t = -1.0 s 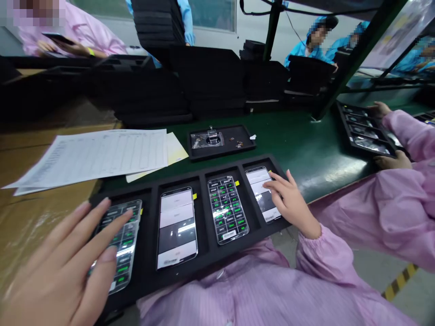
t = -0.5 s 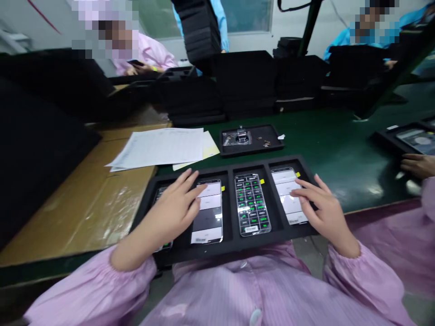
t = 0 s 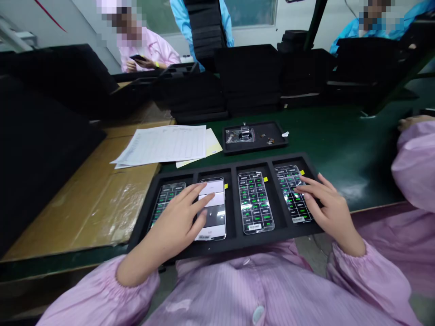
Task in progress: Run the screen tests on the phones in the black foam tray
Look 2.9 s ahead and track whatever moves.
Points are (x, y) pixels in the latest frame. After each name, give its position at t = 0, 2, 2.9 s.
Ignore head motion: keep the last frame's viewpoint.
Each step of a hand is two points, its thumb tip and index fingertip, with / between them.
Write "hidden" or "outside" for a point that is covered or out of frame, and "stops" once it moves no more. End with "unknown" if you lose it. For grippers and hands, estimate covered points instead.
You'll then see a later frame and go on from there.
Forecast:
left hand: (206, 209)/(213, 195) (153, 225)/(160, 201) (163, 211)/(170, 196)
right hand: (307, 195)/(296, 193) (286, 195)/(271, 186) (255, 194)/(243, 181)

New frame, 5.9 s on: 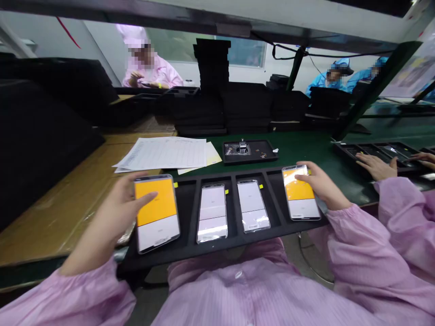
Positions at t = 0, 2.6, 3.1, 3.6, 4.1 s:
smartphone with barcode label: (157, 213) (177, 217) stops
smartphone with yellow tab: (300, 193) (283, 195) stops
right hand: (296, 175)/(295, 164) (249, 192)/(251, 181) (298, 214)/(313, 188) (283, 202)/(286, 183) (266, 212)/(258, 200)

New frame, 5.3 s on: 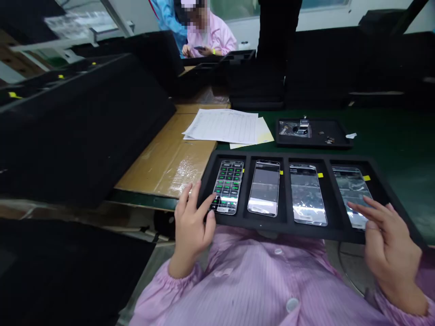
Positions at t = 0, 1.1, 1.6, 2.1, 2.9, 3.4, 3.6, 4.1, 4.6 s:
smartphone with barcode label: (228, 187) (226, 183) (280, 168) (291, 179) (306, 177) (250, 189) (235, 192) stops
smartphone with yellow tab: (265, 188) (265, 188) (265, 188) (265, 188) (265, 188) (265, 188) (265, 188) (278, 185) (283, 181)
small SIM card tray: hidden hidden (336, 176) (304, 211) hidden hidden hidden hidden hidden
small SIM card tray: hidden hidden hidden hidden hidden hidden hidden (304, 215) (297, 226)
left hand: (211, 210)/(217, 196) (225, 176)/(221, 166) (271, 171)/(266, 163) (277, 175)/(271, 174) (268, 180)/(259, 164) unknown
right hand: (372, 223)/(354, 208) (321, 122)/(321, 124) (339, 178)/(330, 178) (309, 218)/(308, 218) (286, 213)/(292, 213) (327, 127)/(331, 128) (329, 127)/(335, 126) (310, 218)/(303, 214) (300, 236)/(307, 238)

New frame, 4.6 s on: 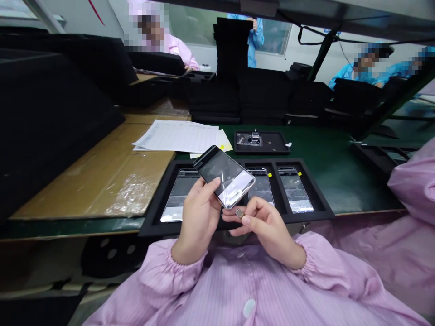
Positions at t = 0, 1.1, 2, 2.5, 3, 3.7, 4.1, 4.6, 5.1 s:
smartphone with yellow tab: (224, 177) (224, 190) (232, 203) stops
smartphone with yellow tab: (261, 187) (261, 187) (261, 187) (254, 162) (249, 157) (248, 155) (250, 155) (251, 155) (252, 152)
small SIM card tray: hidden hidden hidden (291, 169) (275, 185) (272, 189) (271, 194) (274, 191) (271, 195)
left hand: (224, 177)/(219, 175) (224, 188)/(223, 177) (260, 164)/(258, 167) (255, 160)/(253, 153) (242, 155)/(246, 151) (246, 153)/(240, 149) (250, 153)/(243, 148) (251, 153)/(244, 151) (256, 156)/(247, 147)

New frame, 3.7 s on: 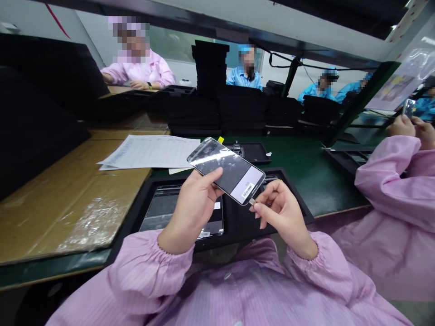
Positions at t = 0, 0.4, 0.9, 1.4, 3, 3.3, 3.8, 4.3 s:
smartphone with yellow tab: (226, 170) (228, 170) (229, 170) (230, 167) (249, 199) stops
smartphone with yellow tab: (276, 199) (276, 199) (276, 199) (276, 199) (276, 199) (276, 199) (295, 194) (279, 159)
small SIM card tray: hidden hidden hidden hidden hidden hidden (292, 163) (287, 186)
left hand: (225, 168)/(219, 164) (229, 168)/(223, 163) (230, 168)/(223, 166) (235, 170)/(226, 161) (265, 191)/(262, 177) (276, 185)/(274, 179) (281, 188)/(283, 181) (260, 160)/(260, 157)
right hand: (252, 204)/(266, 197) (252, 205)/(266, 198) (254, 205)/(269, 199) (253, 202)/(268, 200) (245, 144)/(248, 146) (268, 149)/(268, 150) (295, 163)/(294, 160) (291, 187)/(291, 191)

